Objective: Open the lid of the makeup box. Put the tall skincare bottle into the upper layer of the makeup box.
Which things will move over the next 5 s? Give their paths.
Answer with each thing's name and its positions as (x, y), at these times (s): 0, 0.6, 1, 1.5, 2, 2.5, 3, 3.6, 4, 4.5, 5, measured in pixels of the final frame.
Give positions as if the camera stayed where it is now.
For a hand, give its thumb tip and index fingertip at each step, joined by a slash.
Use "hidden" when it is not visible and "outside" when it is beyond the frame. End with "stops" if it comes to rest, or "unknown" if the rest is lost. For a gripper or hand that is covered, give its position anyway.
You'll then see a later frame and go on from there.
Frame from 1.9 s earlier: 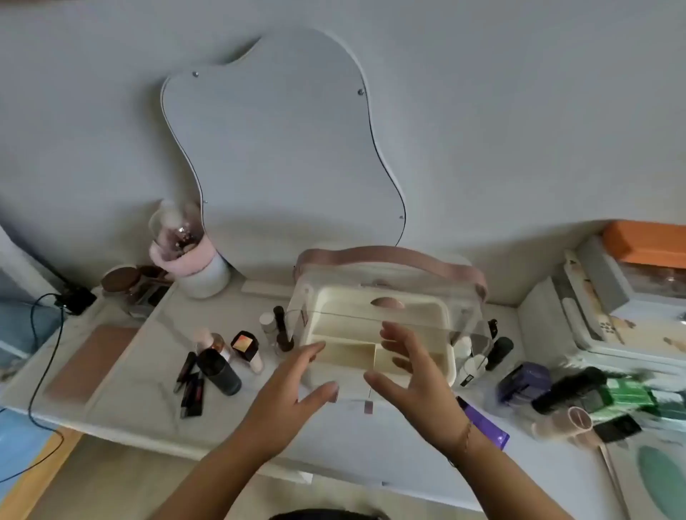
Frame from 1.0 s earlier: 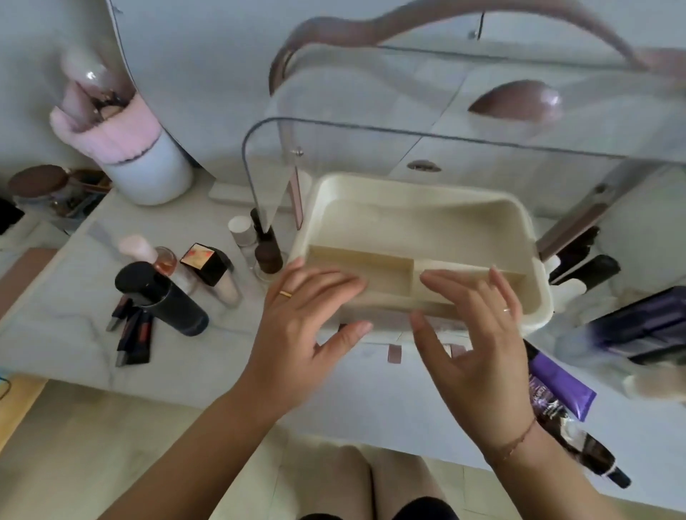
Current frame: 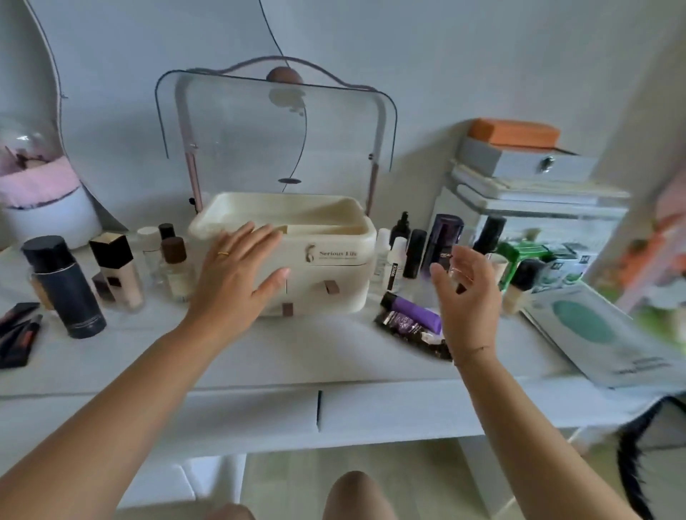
purple gradient skincare bottle: (439, 249) (442, 253) (434, 224) (271, 154) (237, 162) (232, 166) stops
slim black spray bottle: (488, 238) (488, 238) (488, 238) (488, 238) (488, 238) (488, 238) (488, 238) (482, 257) (486, 253) (504, 164) (294, 164)
left hand: (287, 265)/(277, 232) (291, 271)/(283, 232) (291, 266)/(285, 232) (230, 233)/(226, 214) (224, 235)/(225, 215) (224, 236)/(226, 219) (225, 241)/(224, 224) (236, 247)/(221, 222) stops
right hand: (433, 264)/(451, 246) (424, 263)/(439, 261) (410, 242)/(436, 222) (261, 181)/(272, 155) (219, 174)/(245, 171) (219, 196)/(245, 197) (289, 195)/(306, 183) (487, 229)/(501, 222) (489, 232)/(496, 231) (513, 141)/(526, 123) (291, 152)/(300, 129)

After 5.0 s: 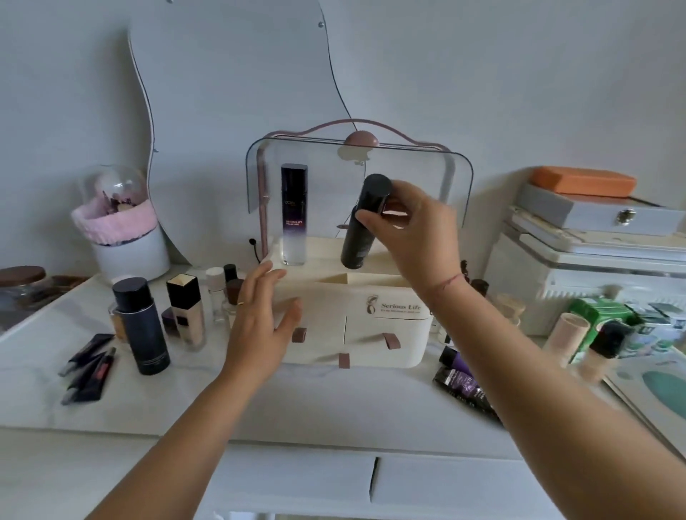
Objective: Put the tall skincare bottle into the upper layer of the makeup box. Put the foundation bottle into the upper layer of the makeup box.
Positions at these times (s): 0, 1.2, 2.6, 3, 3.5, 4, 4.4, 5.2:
slim black spray bottle: (364, 222) (318, 216) stops
wide dark gray bottle with black cap: (141, 326) (141, 326) (277, 278) (350, 225) (339, 226) stops
square foundation bottle with gold-topped black cap: (188, 311) (188, 311) (188, 311) (188, 311) (188, 311) (188, 311) (184, 307) (297, 257)
left hand: (300, 296)/(286, 269) (296, 300)/(276, 261) (289, 297)/(275, 268) (319, 291)/(318, 270) (307, 288)/(315, 275) (303, 300)/(305, 270) (188, 315)/(162, 308) (310, 274)/(298, 264)
right hand: (361, 209)/(369, 187) (318, 242)/(333, 238) (278, 323)/(286, 276) (334, 255)/(343, 228) (330, 248)/(341, 232) (336, 243)/(355, 226) (359, 300)/(367, 286) (292, 305)/(299, 272)

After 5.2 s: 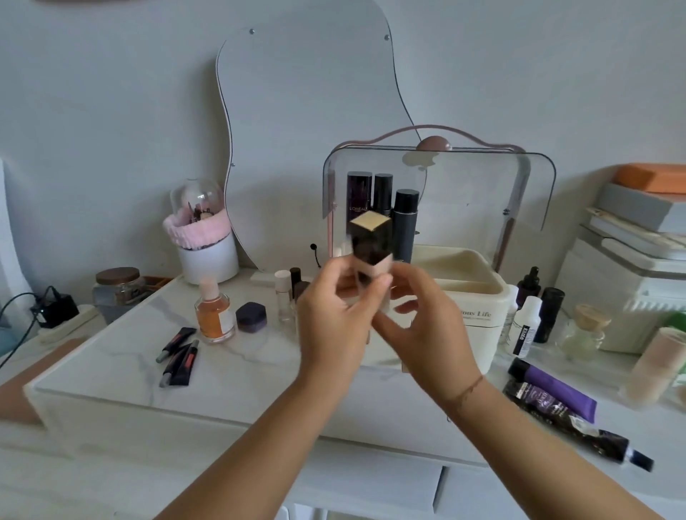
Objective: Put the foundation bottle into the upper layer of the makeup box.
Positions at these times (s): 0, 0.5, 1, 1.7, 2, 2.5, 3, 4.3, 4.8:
square foundation bottle with gold-topped black cap: (372, 261) (438, 231) (426, 234) stops
beige cylindrical foundation bottle: (654, 367) (654, 367) (654, 367) (676, 365) (681, 365) (681, 331) (464, 228) (447, 231) (447, 231)
left hand: (387, 277)/(375, 266) (397, 293)/(399, 277) (397, 292)/(398, 279) (394, 296)/(394, 280) (394, 296)/(395, 283) (394, 296)/(396, 282) (402, 299)/(400, 285) (394, 295)/(391, 278) (411, 293)/(402, 285)
right hand: (368, 306)/(375, 274) (432, 258)/(432, 238) (420, 252)/(432, 239) (628, 318)/(650, 311) (650, 366)/outside (614, 334)/(640, 328) (443, 243)/(454, 240) (571, 310)/(591, 294) outside

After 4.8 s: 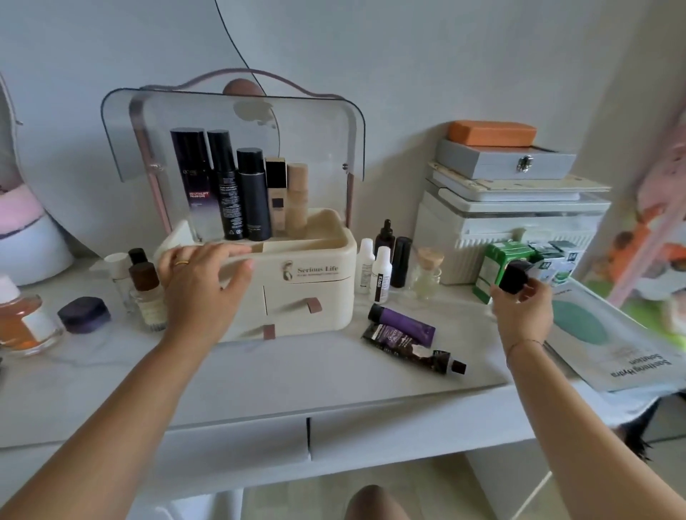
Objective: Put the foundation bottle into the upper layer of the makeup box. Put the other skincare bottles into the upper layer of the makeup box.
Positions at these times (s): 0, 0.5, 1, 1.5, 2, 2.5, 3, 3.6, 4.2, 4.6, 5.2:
foundation bottle with black cap: (509, 287) (401, 227) (290, 206) (306, 204) (317, 202) stops
amber bottle with pink cap: (21, 318) (21, 318) (21, 318) (21, 318) (21, 318) (21, 318) (21, 318) (21, 318) (10, 316) (81, 265) (225, 192)
left hand: (251, 257)/(248, 251) (251, 258)/(246, 252) (270, 230)/(273, 210) (311, 215)/(308, 226) (309, 223)/(298, 225) (346, 235)/(334, 222) (346, 236)/(335, 224) (114, 287)/(94, 259) (40, 310)/(3, 303) (120, 282)/(90, 242) (204, 276)/(183, 237)
right hand: (493, 284)/(521, 279) (385, 244)/(414, 219) (284, 210)/(310, 205) (326, 216)/(324, 204) (360, 231)/(347, 218) (351, 235)/(338, 223) (349, 237)/(336, 226) (308, 293)/(307, 251) (299, 345)/(299, 307) (192, 328)/(210, 258) (199, 215)/(223, 183)

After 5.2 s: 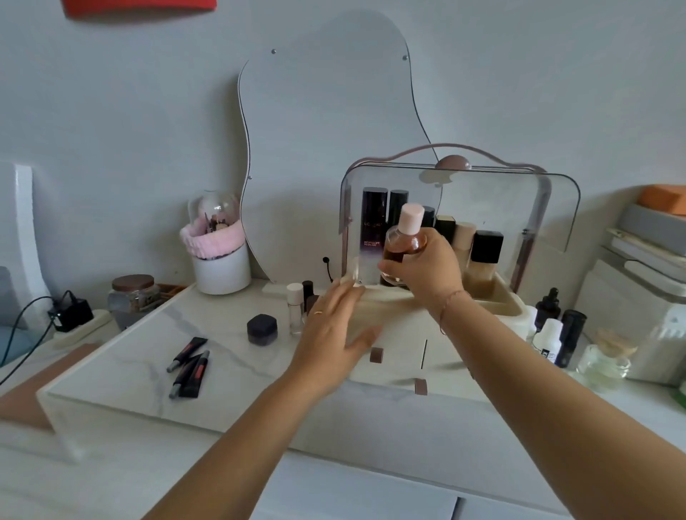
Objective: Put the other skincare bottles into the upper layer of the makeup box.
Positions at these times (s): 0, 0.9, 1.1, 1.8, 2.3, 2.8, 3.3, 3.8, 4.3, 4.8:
amber bottle with pink cap: (403, 247) (382, 260) (383, 261) (391, 258) stops
round glass bottle with light wooden cap: (606, 361) (606, 361) (606, 361) (600, 359) (623, 313) (455, 265) (445, 269) (453, 269) (487, 263) (487, 263)
glass bottle with dark brown cap: (320, 317) (320, 317) (320, 317) (320, 317) (320, 317) (317, 321) (315, 324) (303, 325) (389, 273) (445, 244)
left hand: (378, 321)/(362, 282) (373, 332)/(359, 283) (370, 334)/(359, 282) (376, 322)/(355, 285) (386, 325)/(364, 285) (368, 320)/(349, 281) (331, 329)/(306, 305) (324, 337)/(303, 321) (414, 295)/(385, 256) (464, 254)/(434, 230)
right hand: (378, 264)/(401, 238) (371, 277)/(395, 259) (384, 271)/(402, 254) (575, 365)/(602, 348) (568, 334)/(600, 300) (434, 276)/(446, 266) (434, 280)/(451, 282) (437, 279)/(455, 282) (468, 282)/(485, 256) (431, 267)/(444, 227)

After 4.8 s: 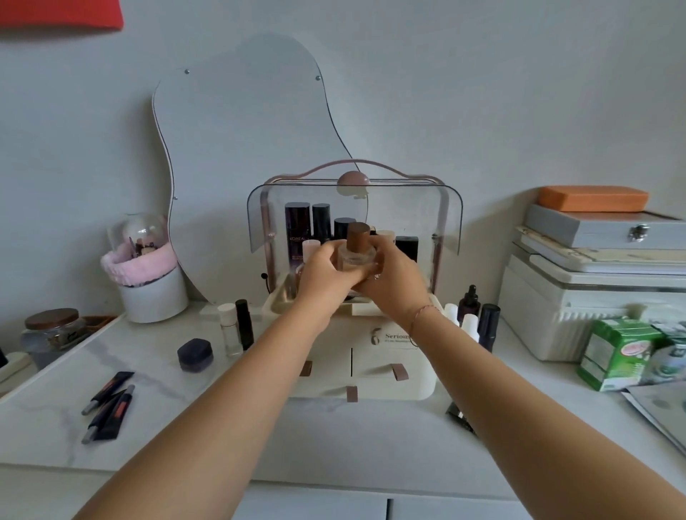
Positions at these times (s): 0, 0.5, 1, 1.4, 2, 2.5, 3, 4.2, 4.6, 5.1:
round glass bottle with light wooden cap: (381, 271) (381, 271) (379, 276) (379, 278) (367, 278) stops
glass bottle with dark brown cap: (357, 254) (341, 270) (338, 277) stops
small white spray bottle with black label: (469, 327) (469, 327) (469, 327) (469, 327) (469, 327) (469, 327) (475, 324) (394, 274) stops
small white bottle: (450, 314) (450, 314) (450, 314) (450, 314) (450, 314) (450, 314) (450, 314) (450, 314) (447, 328) (485, 303)
left hand: (378, 262)/(354, 240) (303, 298)/(300, 284) (294, 301)/(295, 290) (293, 300)/(295, 290) (290, 300)/(290, 275) (288, 308)/(292, 316) (287, 309)/(289, 319) stops
right hand: (350, 276)/(361, 237) (337, 284)/(354, 256) (378, 273)/(383, 254) (383, 284)/(393, 278) (368, 287)/(383, 274) (464, 349)/(485, 340) (472, 322)/(477, 324) (471, 306)/(476, 295) (438, 320)/(448, 315) (475, 300)/(493, 292)

